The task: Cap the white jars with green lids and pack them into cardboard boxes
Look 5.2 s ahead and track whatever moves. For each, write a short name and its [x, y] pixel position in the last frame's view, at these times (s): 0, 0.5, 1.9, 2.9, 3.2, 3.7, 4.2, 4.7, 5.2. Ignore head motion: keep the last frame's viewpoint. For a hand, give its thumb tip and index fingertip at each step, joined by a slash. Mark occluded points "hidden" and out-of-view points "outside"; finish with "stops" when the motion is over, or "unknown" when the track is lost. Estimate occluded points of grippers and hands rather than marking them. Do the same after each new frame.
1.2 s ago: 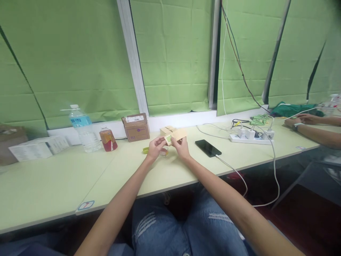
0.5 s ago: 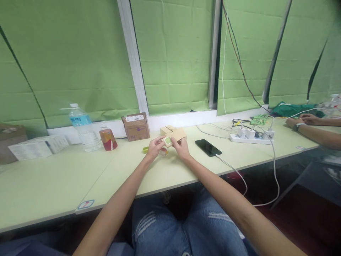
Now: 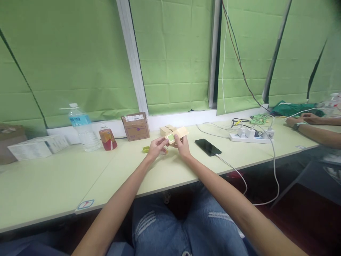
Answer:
small tan folding cardboard box: [176, 135] [175, 136] [175, 135] [169, 138] [168, 137] [165, 136] [164, 135] [169, 139] [169, 141]
left hand: [170, 141]/[171, 139] [169, 141]/[169, 136] [167, 139]/[170, 138] [169, 142]/[167, 140] [168, 143]/[166, 137] [165, 140]/[163, 136] [161, 136]/[161, 138] [171, 146]/[165, 133] [167, 141]/[163, 141]
right hand: [175, 135]/[176, 133] [175, 135]/[176, 134] [176, 133]/[178, 132] [170, 136]/[170, 136] [169, 139]/[169, 136] [168, 137]/[167, 137] [168, 138]/[168, 139] [162, 147]/[165, 134] [164, 143]/[163, 140]

